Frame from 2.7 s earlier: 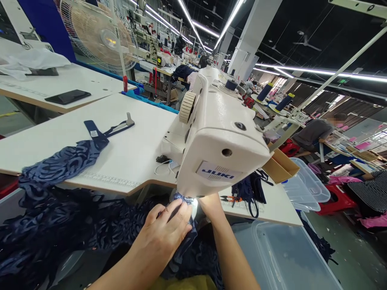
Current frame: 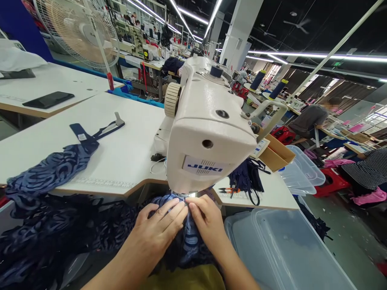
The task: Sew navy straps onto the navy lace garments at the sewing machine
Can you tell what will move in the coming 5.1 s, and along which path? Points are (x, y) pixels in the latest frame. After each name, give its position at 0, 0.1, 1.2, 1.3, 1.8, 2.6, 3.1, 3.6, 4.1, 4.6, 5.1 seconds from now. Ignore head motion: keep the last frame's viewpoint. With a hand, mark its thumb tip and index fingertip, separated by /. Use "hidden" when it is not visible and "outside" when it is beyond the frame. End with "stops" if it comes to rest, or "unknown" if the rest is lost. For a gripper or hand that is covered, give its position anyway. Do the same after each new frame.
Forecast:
navy lace bra with straps: (189, 232) (190, 232) (195, 225) (196, 226) (193, 227) (193, 238) (194, 237) (194, 238) (193, 237) (193, 236) (191, 240)
left hand: (180, 224)/(191, 211) (182, 221)/(191, 208) (183, 216)/(189, 203) (184, 215)/(189, 202) (205, 240)/(193, 203) (169, 220)/(188, 209) (168, 219)/(188, 205) (169, 220)/(187, 204) (168, 219)/(187, 203) (166, 220)/(182, 202) (173, 222)/(187, 204)
right hand: (193, 205)/(187, 200) (195, 202)/(191, 199) (212, 199)/(211, 201) (220, 200)/(219, 202) (230, 205)/(233, 213) (201, 200)/(193, 193) (196, 193)/(187, 201) (195, 193)/(190, 201) (196, 193)/(189, 200) (195, 194)/(188, 198) (199, 193)/(193, 188)

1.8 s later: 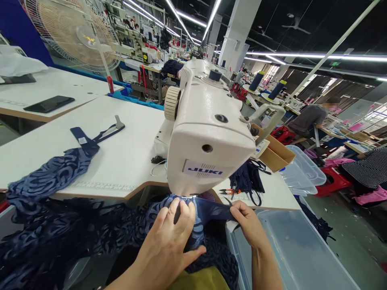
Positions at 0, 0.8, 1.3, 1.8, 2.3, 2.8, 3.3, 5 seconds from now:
navy lace bra with straps: (195, 230) (194, 241) (195, 240) (195, 241) (195, 240) (195, 239) (193, 243) (219, 237)
left hand: (207, 243)/(194, 206) (170, 223)/(190, 212) (169, 222)/(189, 208) (171, 223)/(188, 207) (170, 222)/(188, 206) (167, 223)/(183, 205) (174, 225)/(188, 207) unknown
right hand: (232, 207)/(235, 215) (202, 203)/(194, 195) (196, 195)/(188, 204) (196, 196)/(191, 203) (196, 196)/(190, 202) (196, 196)/(189, 201) (199, 195)/(194, 191) (304, 204)/(299, 205)

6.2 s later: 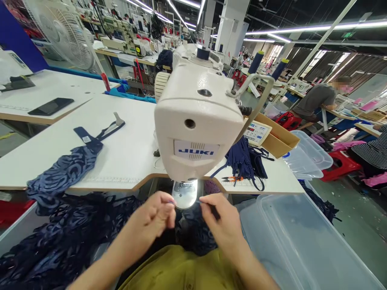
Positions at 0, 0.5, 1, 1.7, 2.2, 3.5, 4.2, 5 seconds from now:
navy lace bra with straps: (193, 230) (186, 232) (190, 234) (191, 239) (197, 235) (195, 237) (193, 230) (200, 221)
left hand: (173, 205)/(173, 206) (177, 222)/(189, 210) (177, 224)/(186, 213) (183, 229)/(181, 238) (190, 227)/(193, 217) (189, 225)/(190, 229) (187, 213)/(192, 209) (186, 208)/(193, 197)
right hand: (205, 206)/(199, 203) (193, 210)/(188, 207) (196, 216)/(186, 202) (192, 229)/(189, 227) (195, 214)/(192, 218) (195, 223)/(198, 226) (194, 206)/(195, 205) (197, 180)/(194, 178)

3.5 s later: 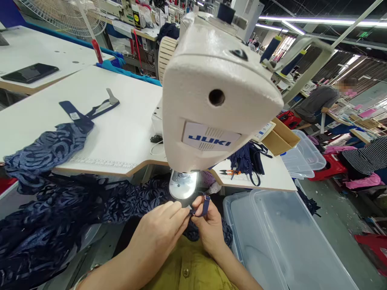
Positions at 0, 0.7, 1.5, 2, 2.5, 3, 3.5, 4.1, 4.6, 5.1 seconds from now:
navy lace bra with straps: (191, 228) (190, 221) (197, 212) (195, 213) (194, 214) (192, 222) (190, 226) (189, 224) (191, 214) (198, 215)
left hand: (186, 216)/(186, 219) (185, 204)/(190, 200) (183, 198)/(192, 188) (185, 195)/(191, 182) (168, 203)/(190, 194) (186, 207)/(185, 207) (186, 209)/(190, 208) (182, 206)/(182, 210) (177, 210)/(189, 197) (187, 198)/(194, 183)
right hand: (192, 214)/(195, 217) (192, 197)/(193, 196) (196, 170)/(193, 168) (192, 166)/(188, 166) (194, 184)/(195, 191) (193, 200)/(196, 208) (191, 209)/(191, 210) (189, 204)/(191, 202) (192, 181)/(193, 178) (195, 168)/(189, 170)

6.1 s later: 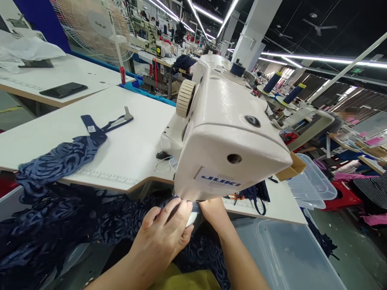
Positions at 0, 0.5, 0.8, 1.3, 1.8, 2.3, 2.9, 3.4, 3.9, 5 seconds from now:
navy lace bra with straps: (200, 246) (197, 247) (197, 251) (168, 243) (146, 237) (142, 210) (130, 226) (143, 222) (142, 214) hidden

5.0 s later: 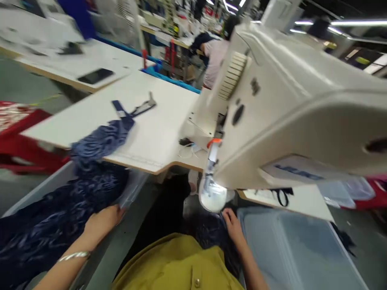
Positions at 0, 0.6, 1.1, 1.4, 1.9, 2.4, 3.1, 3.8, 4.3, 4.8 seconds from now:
navy lace bra with straps: (213, 232) (223, 225) (228, 238) (235, 235) (232, 231) (233, 227) (234, 229) (236, 224) (241, 221) (217, 223)
left hand: (130, 210)/(126, 210) (198, 195)/(207, 198) (220, 237)/(218, 236) (220, 214)/(217, 195) (213, 208)/(222, 198) (214, 209)/(221, 193) (216, 208)/(221, 193) (210, 208)/(223, 197) (208, 215)/(217, 207) unknown
right hand: (224, 213)/(222, 216) (235, 236)/(231, 238) (210, 239)/(207, 231) (234, 210)/(238, 220) (234, 193)/(231, 184) (229, 186)/(228, 196) (229, 186)/(228, 197) (227, 192)/(226, 197) (257, 215)/(252, 213) (221, 187)/(222, 197)

